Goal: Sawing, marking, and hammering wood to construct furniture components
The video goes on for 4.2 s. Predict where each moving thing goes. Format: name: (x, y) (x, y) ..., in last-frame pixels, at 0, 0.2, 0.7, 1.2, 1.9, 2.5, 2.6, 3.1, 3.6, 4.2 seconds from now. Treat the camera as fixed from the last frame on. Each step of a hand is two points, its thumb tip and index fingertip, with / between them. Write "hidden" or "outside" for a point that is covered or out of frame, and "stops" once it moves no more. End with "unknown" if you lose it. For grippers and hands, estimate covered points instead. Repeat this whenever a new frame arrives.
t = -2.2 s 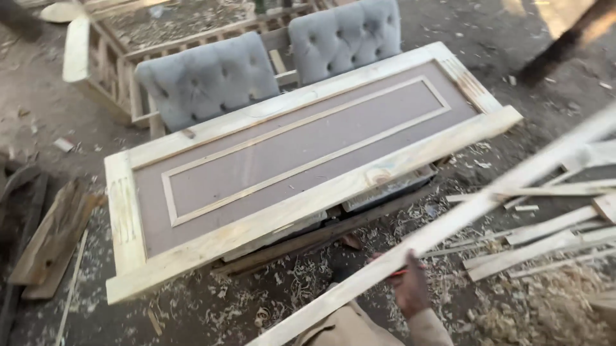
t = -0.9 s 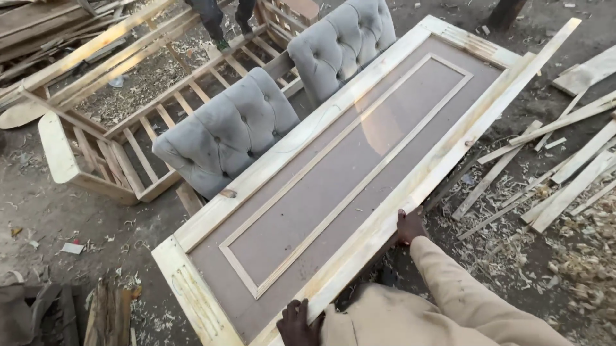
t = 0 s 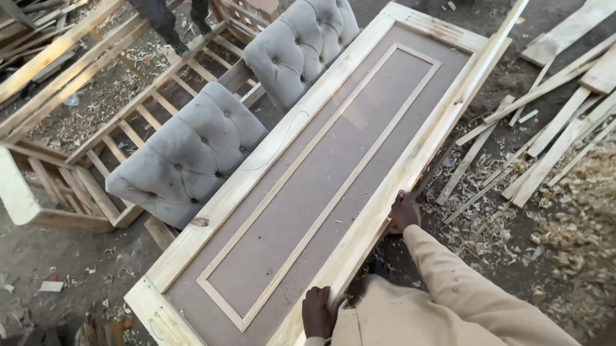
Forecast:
long pale wooden strip: (406, 181) (401, 192) (395, 201) (386, 211) (344, 293) (343, 300) (347, 299) (354, 309) (353, 314) (362, 264)
red pencil: hidden hidden hidden hidden (351, 304) (342, 321) (342, 323) (340, 317) (340, 324) hidden
left hand: (344, 297)/(329, 295) (329, 312)/(309, 301) (318, 311)/(301, 298) (326, 319)/(307, 304) outside outside outside outside outside outside
right hand: (399, 193)/(400, 199) (390, 208)/(388, 219) (382, 220)/(381, 231) (372, 230)/(377, 257) (342, 313)/(329, 297) (335, 325)/(322, 318) (334, 327)/(322, 317) (334, 329)/(320, 315) (332, 336)/(321, 321) (336, 316)/(315, 308)

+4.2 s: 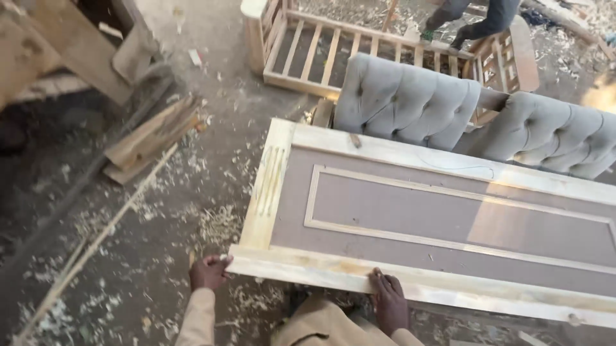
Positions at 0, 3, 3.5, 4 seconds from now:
long pale wooden strip: (452, 296) (475, 300) (465, 301) (466, 302)
right hand: (374, 296)/(372, 273) (413, 302)/(404, 281) (405, 300)/(403, 282) (406, 303)/(405, 283)

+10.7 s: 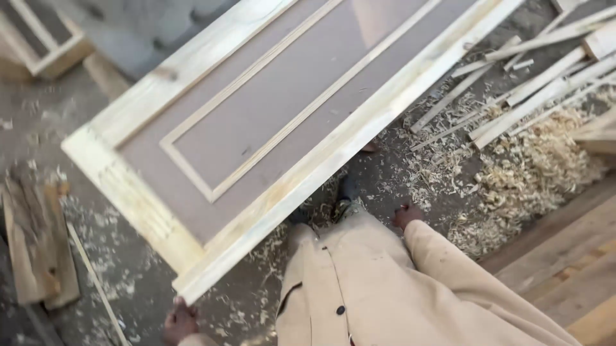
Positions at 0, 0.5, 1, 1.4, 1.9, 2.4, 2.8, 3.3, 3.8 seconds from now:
long pale wooden strip: (375, 117) (375, 117) (375, 117) (420, 66) (461, 24) (462, 32) (451, 48) stops
red pencil: hidden hidden hidden hidden (571, 34) outside outside hidden hidden
right hand: (397, 212)/(399, 210) (444, 205)/(439, 198) (467, 193)/(473, 184) (499, 167)/(495, 169) (577, 31)/(564, 33) outside outside outside outside

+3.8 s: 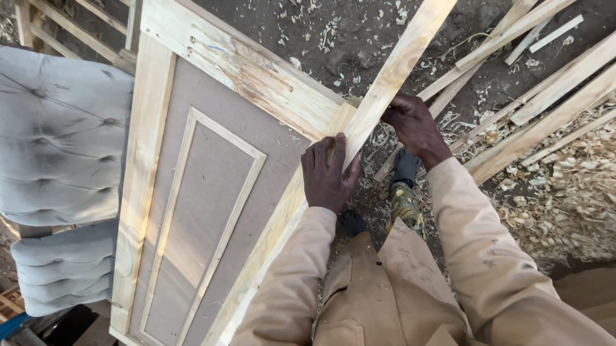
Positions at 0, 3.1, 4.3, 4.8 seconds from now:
long pale wooden strip: (294, 221) outside outside outside
left hand: (357, 154)/(342, 135) outside outside outside
right hand: (376, 112)/(368, 100) outside outside outside

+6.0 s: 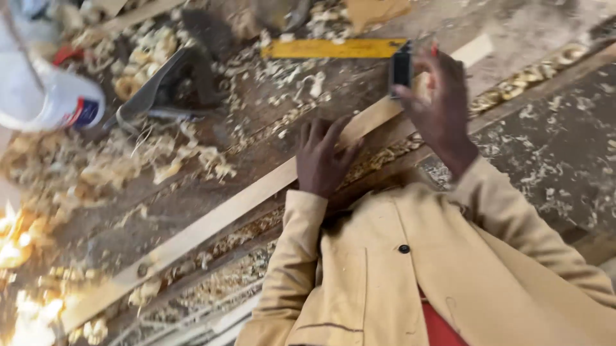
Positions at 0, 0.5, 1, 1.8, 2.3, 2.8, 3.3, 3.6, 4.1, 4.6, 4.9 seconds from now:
long pale wooden strip: (226, 213) (212, 222) (223, 216) (225, 217) (230, 213) (230, 215) (252, 203) (288, 187) (294, 185) stops
red pencil: (434, 52) (406, 145) (417, 125) (408, 117) (397, 125) (402, 130) (540, 97) outside (561, 95) (489, 100) (480, 96)
try square with yellow blade and black handle: (351, 48) (322, 112) (345, 93) (343, 97) (344, 94) (347, 92) (475, 90) (615, 24) (441, 43) (450, 39) (451, 36)
left hand: (361, 139)/(349, 119) (363, 149)/(346, 111) (361, 164)/(358, 137) (375, 161)/(364, 131) (377, 161)/(366, 130) (379, 158)/(367, 127) (362, 144)/(346, 116) (394, 125)/(395, 109) (423, 127)/(419, 103) (430, 117)/(427, 99) (430, 116)/(428, 95)
right hand: (395, 85)/(416, 52) (375, 163)/(388, 143) (396, 152)/(418, 101) (400, 118)/(397, 115) (386, 122)/(383, 116) (389, 150)/(393, 144) (533, 117)/(551, 110) outside (441, 127)/(440, 107) (487, 98)/(476, 91) (477, 93)/(468, 90)

